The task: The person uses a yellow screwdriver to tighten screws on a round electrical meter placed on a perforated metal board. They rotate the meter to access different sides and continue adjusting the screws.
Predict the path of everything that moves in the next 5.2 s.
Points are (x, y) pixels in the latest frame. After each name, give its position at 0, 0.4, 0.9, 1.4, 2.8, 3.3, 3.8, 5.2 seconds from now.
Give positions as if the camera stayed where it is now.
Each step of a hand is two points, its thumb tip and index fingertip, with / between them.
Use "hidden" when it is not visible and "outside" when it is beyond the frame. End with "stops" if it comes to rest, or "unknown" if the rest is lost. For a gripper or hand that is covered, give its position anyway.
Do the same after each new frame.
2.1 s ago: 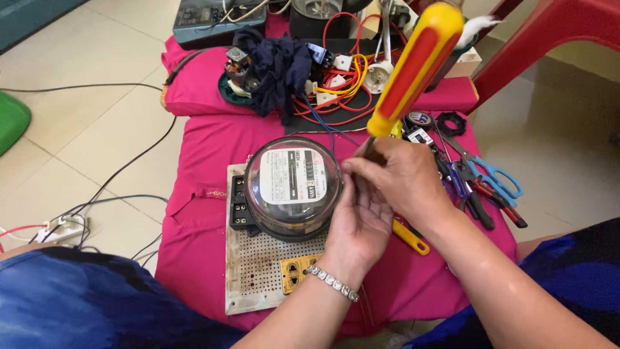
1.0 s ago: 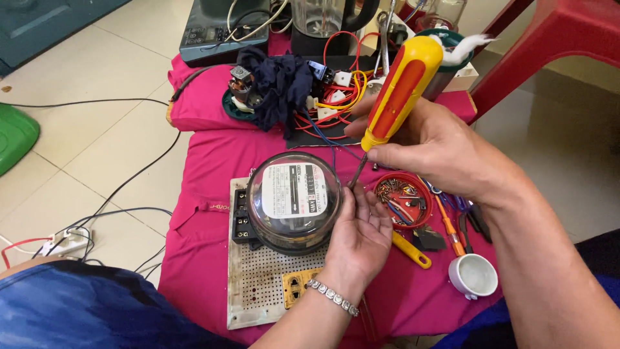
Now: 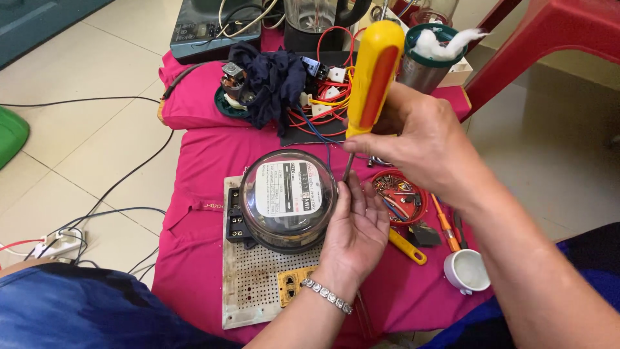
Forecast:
large yellow and red screwdriver: (365, 107) (357, 115) (370, 115) (364, 115) (363, 121) (366, 121) (367, 126) (356, 121)
right hand: (353, 149)/(354, 115) (352, 160)/(343, 133) (350, 164)/(351, 139) (340, 161)/(344, 143) (350, 170)/(335, 113) (356, 164)/(338, 116) (349, 168)/(345, 135) (340, 164)/(341, 126)

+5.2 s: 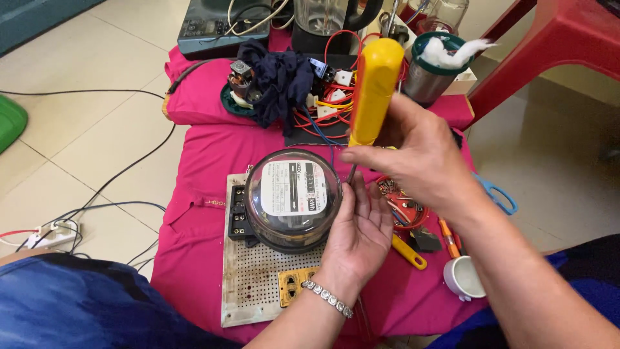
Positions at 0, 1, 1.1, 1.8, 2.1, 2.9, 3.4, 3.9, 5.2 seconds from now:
large yellow and red screwdriver: (368, 118) (367, 121) (362, 123) (371, 112) (374, 111) (378, 104) (383, 111) (377, 112) (365, 111)
right hand: (350, 160)/(352, 123) (346, 162)/(351, 136) (337, 162)/(351, 133) (348, 150)/(359, 117) (366, 136)/(366, 66) (362, 129)/(355, 75) (372, 142)/(348, 79) (370, 150)/(351, 110) (353, 161)/(339, 98)

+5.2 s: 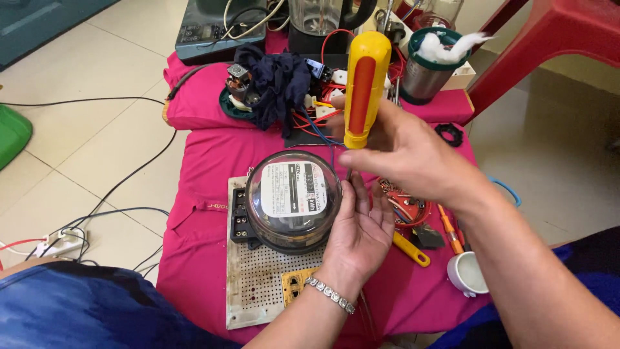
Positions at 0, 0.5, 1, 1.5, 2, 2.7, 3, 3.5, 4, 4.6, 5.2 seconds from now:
large yellow and red screwdriver: (360, 114) (370, 116) (369, 115) (359, 116) (358, 111) (361, 117) (366, 117) (360, 115) (343, 116) (363, 114) (367, 119)
right hand: (349, 165)/(333, 102) (358, 155)/(339, 120) (356, 159)/(347, 133) (348, 160)/(343, 135) (350, 148)/(341, 121) (356, 161)/(334, 122) (349, 165)/(340, 127) (354, 159)/(333, 103) (345, 157)/(328, 126) (339, 156)/(344, 117) (359, 167)/(336, 118)

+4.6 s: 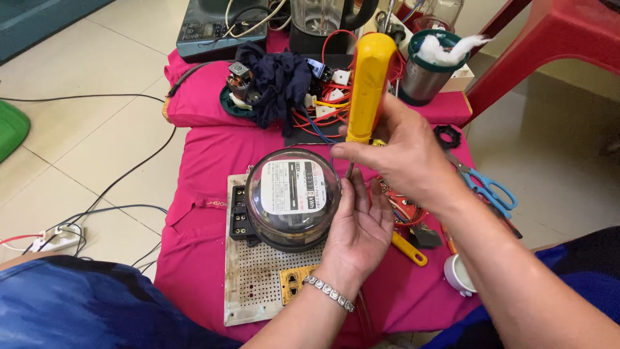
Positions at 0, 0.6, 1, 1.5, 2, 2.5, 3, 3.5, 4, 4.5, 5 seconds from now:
large yellow and red screwdriver: (364, 113) (368, 118) (367, 116) (361, 115) (364, 113) (361, 116) (362, 108) (356, 114) (343, 115) (344, 113) (389, 110)
left hand: (346, 181)/(356, 175) (345, 184)/(355, 180) (344, 182)/(353, 178) (343, 180)/(353, 178) (345, 179)/(354, 177) (345, 181)/(356, 178) (344, 182)/(355, 177) (346, 182)/(355, 175) (345, 181)/(353, 177) (347, 183)/(356, 176) (357, 240)/(366, 240)
right hand: (340, 155)/(346, 116) (360, 166)/(338, 117) (354, 162)/(339, 125) (357, 153)/(344, 134) (354, 150)/(336, 116) (354, 152)/(343, 126) (344, 152)/(341, 115) (339, 158)/(341, 122) (331, 159)/(333, 128) (345, 153)/(340, 128) (375, 127)/(381, 107)

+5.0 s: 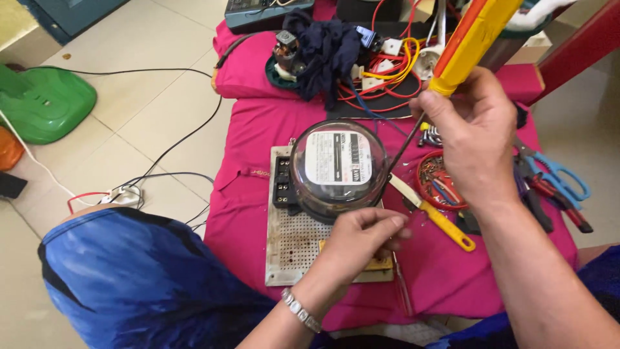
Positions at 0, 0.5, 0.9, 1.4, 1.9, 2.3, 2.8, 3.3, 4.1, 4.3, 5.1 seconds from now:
large yellow and red screwdriver: (448, 78) (440, 80) (515, 68) (431, 149) (429, 152) (428, 146) stops
round electric meter with clear dome: (338, 169) (338, 169) (338, 169) (338, 169) (338, 169) (338, 169) (338, 169) (337, 169) (335, 171) (337, 168) (330, 143)
left hand: (396, 222)/(405, 223) (377, 208)/(381, 218) (303, 156)/(276, 139) (328, 159)/(294, 149) (330, 160)/(301, 153) (292, 144)/(296, 136) (287, 146)/(300, 135) (206, 140)/(235, 134) (261, 157)/(269, 189) (263, 157)/(274, 184) (265, 160)/(277, 170)
right hand: (427, 99)/(437, 76) (410, 94)/(445, 79) (500, 54)/(540, 38) (419, 155)/(441, 155) (436, 148)/(442, 151) (392, 137)/(382, 132) (379, 135)/(378, 124) (417, 142)/(407, 138) (371, 149)/(375, 169) (368, 155)/(377, 166) (359, 119)/(371, 121)

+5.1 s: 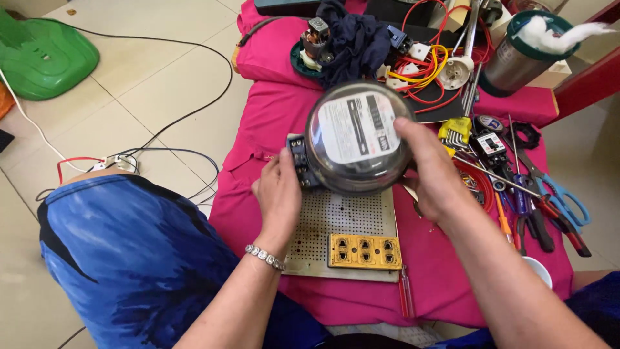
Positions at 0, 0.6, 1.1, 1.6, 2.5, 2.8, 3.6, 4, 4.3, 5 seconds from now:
round electric meter with clear dome: (356, 138) (358, 140) (366, 142) (366, 137) (366, 140) (380, 148) (362, 165) stops
left hand: (287, 147)/(294, 159) (297, 151)/(270, 131) (307, 150)/(277, 116) (314, 135)/(276, 112) (299, 130)/(345, 131) (320, 114)/(348, 130) (310, 141)/(295, 159) (319, 146)/(318, 151) (316, 141)/(320, 140) (326, 137)/(330, 140)
right hand: (395, 116)/(399, 120) (405, 133)/(389, 109) (414, 129)/(385, 119) (389, 138)/(419, 84) (365, 168)/(404, 56) (392, 124)/(422, 73) (393, 114)/(397, 144) (394, 132)/(400, 150) (396, 138)/(389, 142) (386, 136)/(382, 142)

